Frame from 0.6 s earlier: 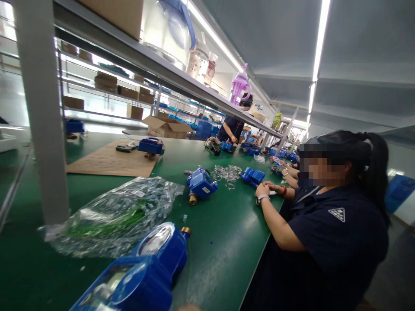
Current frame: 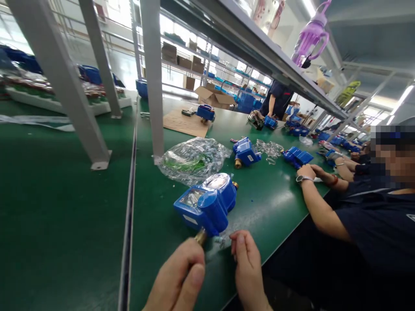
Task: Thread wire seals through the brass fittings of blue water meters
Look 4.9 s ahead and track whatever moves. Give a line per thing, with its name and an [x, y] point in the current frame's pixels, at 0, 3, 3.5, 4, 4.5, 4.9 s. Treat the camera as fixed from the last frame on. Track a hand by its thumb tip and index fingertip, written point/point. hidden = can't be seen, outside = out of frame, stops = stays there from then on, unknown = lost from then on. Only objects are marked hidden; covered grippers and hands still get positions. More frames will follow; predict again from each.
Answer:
blue water meter with brass fittings: [245, 152] hidden [197, 221] [208, 212] [228, 203] [225, 208]
green wire seal with clear and light-blue lock: hidden hidden hidden hidden [302, 209] [279, 251]

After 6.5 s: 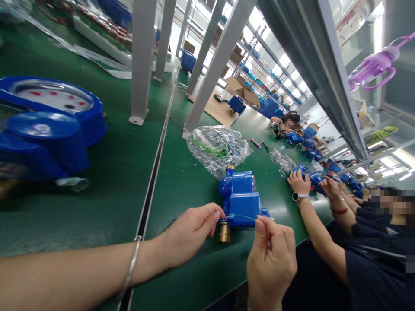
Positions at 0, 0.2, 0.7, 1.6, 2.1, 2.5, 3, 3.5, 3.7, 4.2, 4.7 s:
green wire seal with clear and light-blue lock: [254, 219] [252, 220] [232, 218] [253, 259] [252, 255] [250, 256] [238, 260] stops
left hand: [222, 213]/[223, 224] [222, 214]/[222, 224] [223, 222]/[232, 217] [178, 258]/[190, 268] unknown
right hand: [258, 225]/[258, 220] [256, 224]/[256, 219] [235, 230]/[237, 214] [259, 272]/[260, 260] [249, 269]/[255, 247] [255, 269]/[255, 251] [239, 277]/[244, 256] stops

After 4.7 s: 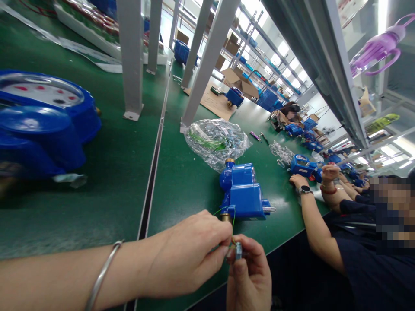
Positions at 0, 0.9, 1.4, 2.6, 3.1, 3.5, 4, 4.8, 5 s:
green wire seal with clear and light-blue lock: [238, 250] [235, 248] [231, 242] [229, 248] [229, 247] [228, 243] stops
left hand: [226, 247]/[221, 262] [227, 240]/[230, 244] [234, 243]/[232, 245] [229, 236]/[225, 248] [227, 239]/[227, 248] [229, 233]/[208, 257] [226, 242]/[212, 262] [229, 232]/[216, 257] [231, 232]/[217, 259]
right hand: [238, 264]/[245, 244] [231, 263]/[246, 242] [227, 261]/[245, 244] [229, 255]/[224, 249] [234, 244]/[224, 267] [226, 258]/[219, 256] [228, 250]/[220, 268] [224, 255]/[220, 244] [226, 251]/[217, 259]

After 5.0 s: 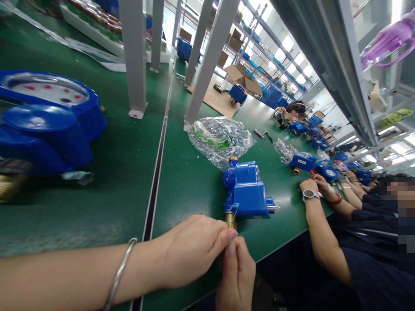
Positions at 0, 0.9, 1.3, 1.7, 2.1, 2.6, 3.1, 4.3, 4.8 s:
green wire seal with clear and light-blue lock: [230, 242] [233, 259] [233, 262] [231, 262] [231, 263] [232, 255] [234, 255] [239, 244] [240, 236]
left hand: [234, 230]/[220, 257] [240, 243]/[218, 273] [236, 250]/[219, 280] [235, 251]/[220, 278] [238, 246]/[221, 276] [234, 244]/[222, 270] [239, 242]/[225, 266] [244, 230]/[235, 253] [246, 228]/[235, 251]
right hand: [229, 248]/[221, 256] [252, 260]/[258, 238] [234, 271]/[230, 262] [236, 262]/[226, 280] [230, 273]/[229, 256] [234, 259]/[222, 270] [235, 263]/[230, 257] [242, 250]/[235, 243] [241, 247]/[236, 255]

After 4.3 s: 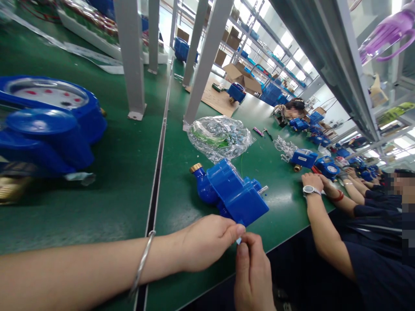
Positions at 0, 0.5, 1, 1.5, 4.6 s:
left hand: [244, 226]/[235, 249] [245, 224]/[235, 246] [250, 218]/[228, 243] [252, 219]/[227, 240] [218, 274]/[194, 286]
right hand: [242, 246]/[235, 239] [241, 243]/[237, 250] [242, 243]/[237, 240] [244, 241]/[241, 232] [187, 152]/[200, 142]

